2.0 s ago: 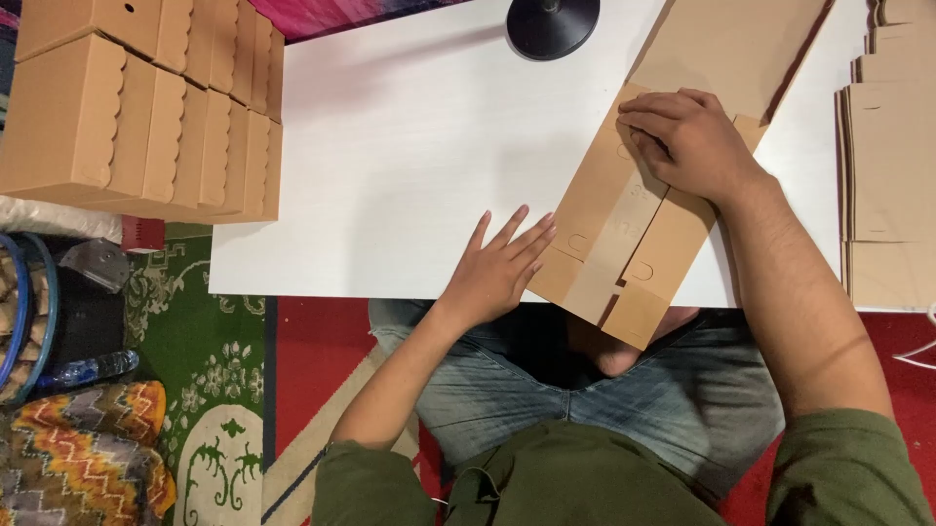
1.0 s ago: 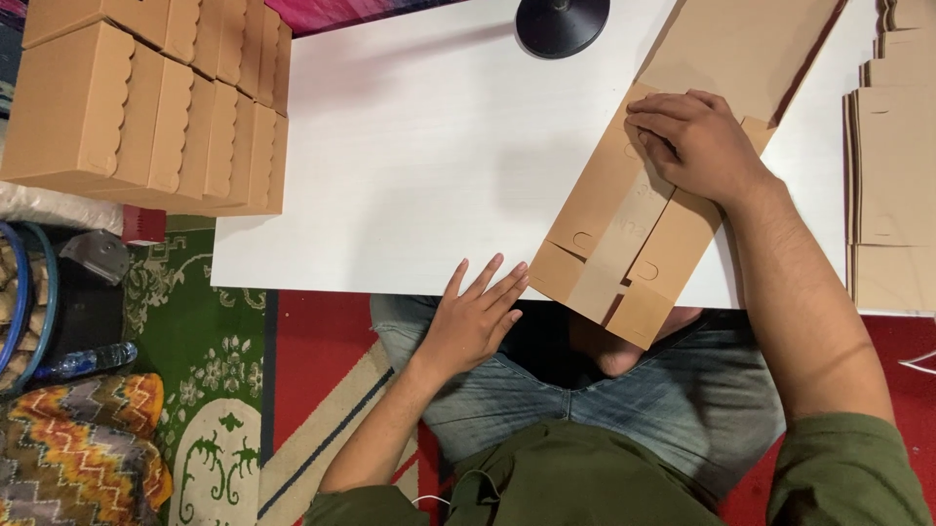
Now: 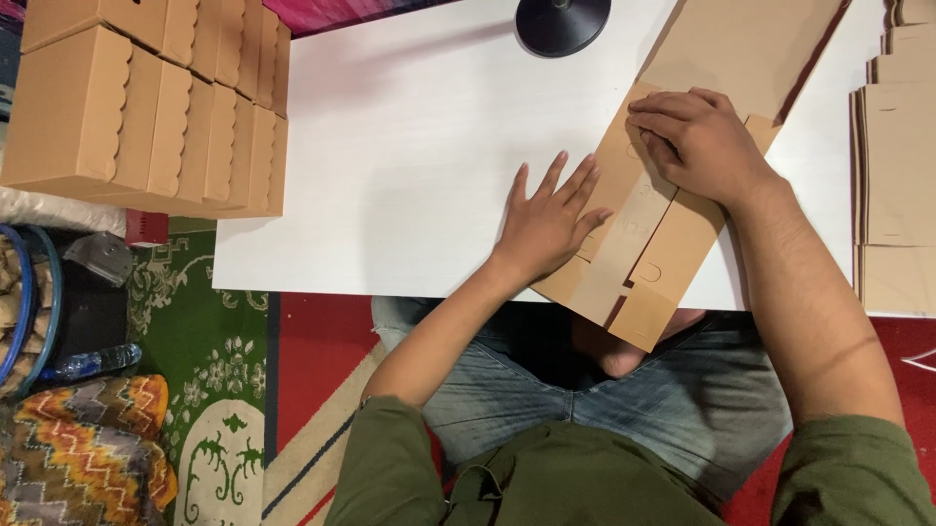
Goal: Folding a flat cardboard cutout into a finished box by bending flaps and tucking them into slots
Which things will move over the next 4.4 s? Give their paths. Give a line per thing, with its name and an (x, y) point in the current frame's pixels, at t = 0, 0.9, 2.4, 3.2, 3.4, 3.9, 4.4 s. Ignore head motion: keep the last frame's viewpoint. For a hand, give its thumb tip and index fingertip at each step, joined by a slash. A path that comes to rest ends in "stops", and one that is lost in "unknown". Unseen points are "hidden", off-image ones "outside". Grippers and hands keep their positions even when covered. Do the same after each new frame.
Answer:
brown cardboard box cutout: (677, 152) (683, 146) (588, 173) (425, 193) (424, 188) (444, 169) (440, 163)
left hand: (606, 217)/(592, 169) (625, 186)/(618, 149) (632, 78)/(623, 69) (397, 99)/(394, 108) (406, 106)/(402, 112) (442, 103)/(438, 100) (440, 94)/(439, 112)
right hand: (652, 142)/(635, 120) (749, 54)/(740, 35) (618, 167)/(661, 106) (431, 197)/(439, 138) (446, 189)/(450, 135) (491, 133)/(494, 113) (497, 126)/(499, 121)

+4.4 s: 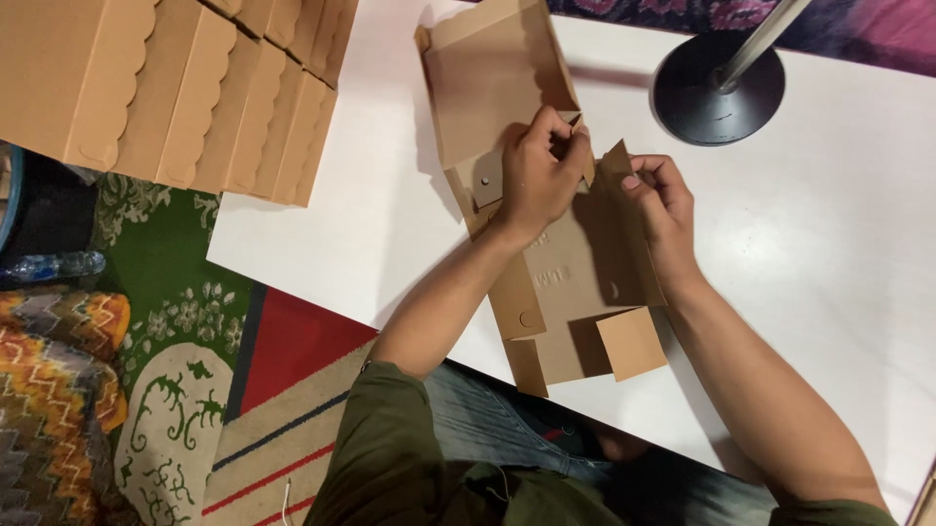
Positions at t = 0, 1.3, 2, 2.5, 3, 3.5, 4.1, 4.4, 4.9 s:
brown cardboard box cutout: (544, 202) (557, 212) (560, 213) stops
left hand: (579, 129)/(569, 149) (610, 182)/(599, 207) (615, 187)/(608, 201) (618, 192)/(608, 202) (620, 195)/(608, 205) (627, 200)/(622, 207) (612, 170)/(613, 191) (627, 183)/(620, 199) (623, 186)/(623, 198)
right hand: (625, 180)/(627, 169) (640, 180)/(636, 188) (623, 178)/(630, 187) (625, 182)/(632, 190) (628, 185)/(633, 196) (632, 190)/(637, 200) (627, 187)/(634, 198) (632, 185)/(638, 199) (633, 188)/(641, 200)

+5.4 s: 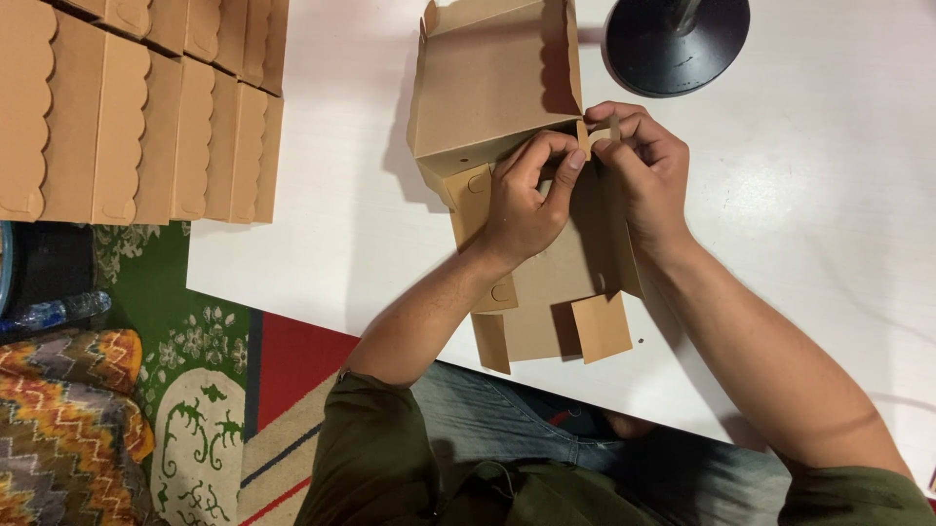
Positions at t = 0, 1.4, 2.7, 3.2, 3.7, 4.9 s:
brown cardboard box cutout: (526, 187) (526, 189) (530, 181) (516, 189) (508, 207) (522, 261)
left hand: (576, 151)/(581, 161) (580, 143)/(584, 144) (570, 142)/(575, 129) (563, 125)/(580, 115) (538, 130)/(544, 135) (539, 172)/(534, 175)
right hand: (600, 146)/(603, 158) (605, 130)/(604, 141) (592, 113)/(591, 127) (586, 127)/(585, 135) (568, 138)/(564, 140) (535, 277)/(532, 229)

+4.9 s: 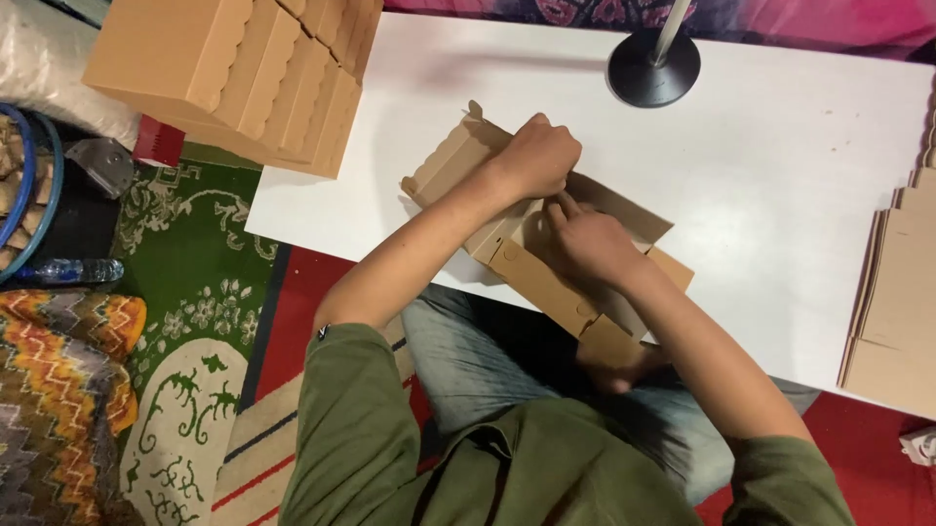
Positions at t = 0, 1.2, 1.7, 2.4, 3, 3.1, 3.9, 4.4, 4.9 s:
brown cardboard box cutout: (544, 234) (628, 240) (632, 247) stops
left hand: (561, 169)/(557, 170) (576, 184)/(563, 212) (573, 220)/(585, 209) (573, 223)/(580, 210) (565, 228)/(575, 205) (564, 227)/(575, 203) (569, 225)/(582, 202) (567, 227)/(568, 226) (563, 231)/(568, 227)
right hand: (556, 242)/(554, 207) (612, 238)/(596, 226) (603, 237)/(595, 233) (606, 233)/(602, 230) (604, 234)/(598, 232) (612, 233)/(609, 231) (615, 247)/(592, 229) (616, 235)/(596, 227) (604, 233)/(598, 231)

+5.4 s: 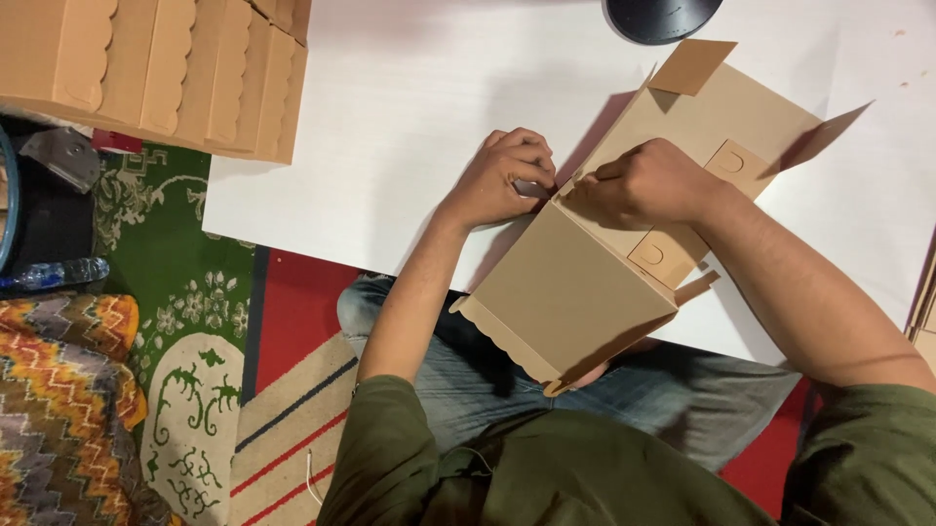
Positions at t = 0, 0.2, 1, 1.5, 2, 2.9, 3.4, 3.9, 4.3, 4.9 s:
left hand: (552, 197)/(552, 198) (552, 197)/(552, 198) (548, 194)/(539, 200) (548, 196)/(541, 201) (546, 193)/(540, 198) (545, 192)/(537, 196) (523, 203)/(570, 166) (538, 199)/(572, 177) stops
right hand: (601, 192)/(601, 190) (593, 200)/(589, 198) (613, 170)/(620, 179) (614, 161)/(617, 166) (609, 190)/(604, 184) (609, 157)/(620, 166) (608, 183)/(581, 184) (626, 153)/(625, 160) (642, 126)/(632, 129) (648, 128)/(644, 124)

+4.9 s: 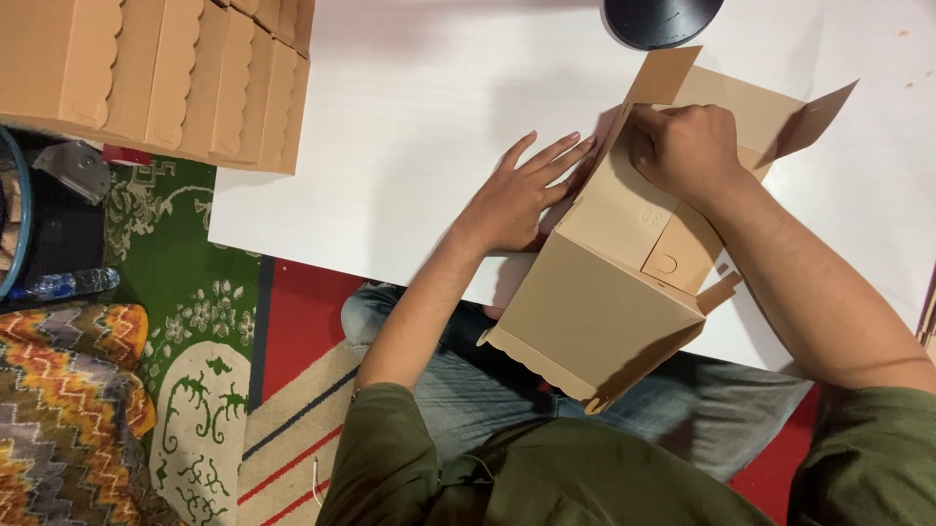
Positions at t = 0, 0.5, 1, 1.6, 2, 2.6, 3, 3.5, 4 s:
left hand: (534, 206)/(575, 186) (531, 207)/(576, 185) (534, 206)/(579, 185) (534, 207)/(580, 181) (534, 207)/(580, 182) (530, 210)/(581, 184) (531, 209)/(579, 190) (575, 221)/(575, 211) (573, 218)/(577, 204)
right hand: (649, 133)/(645, 129) (645, 129)/(644, 127) (643, 132)/(637, 126) (638, 142)/(636, 143) (646, 134)/(640, 132) (634, 162)/(634, 166) (609, 226)/(591, 220) (604, 225)/(592, 215) (608, 207)/(597, 204)

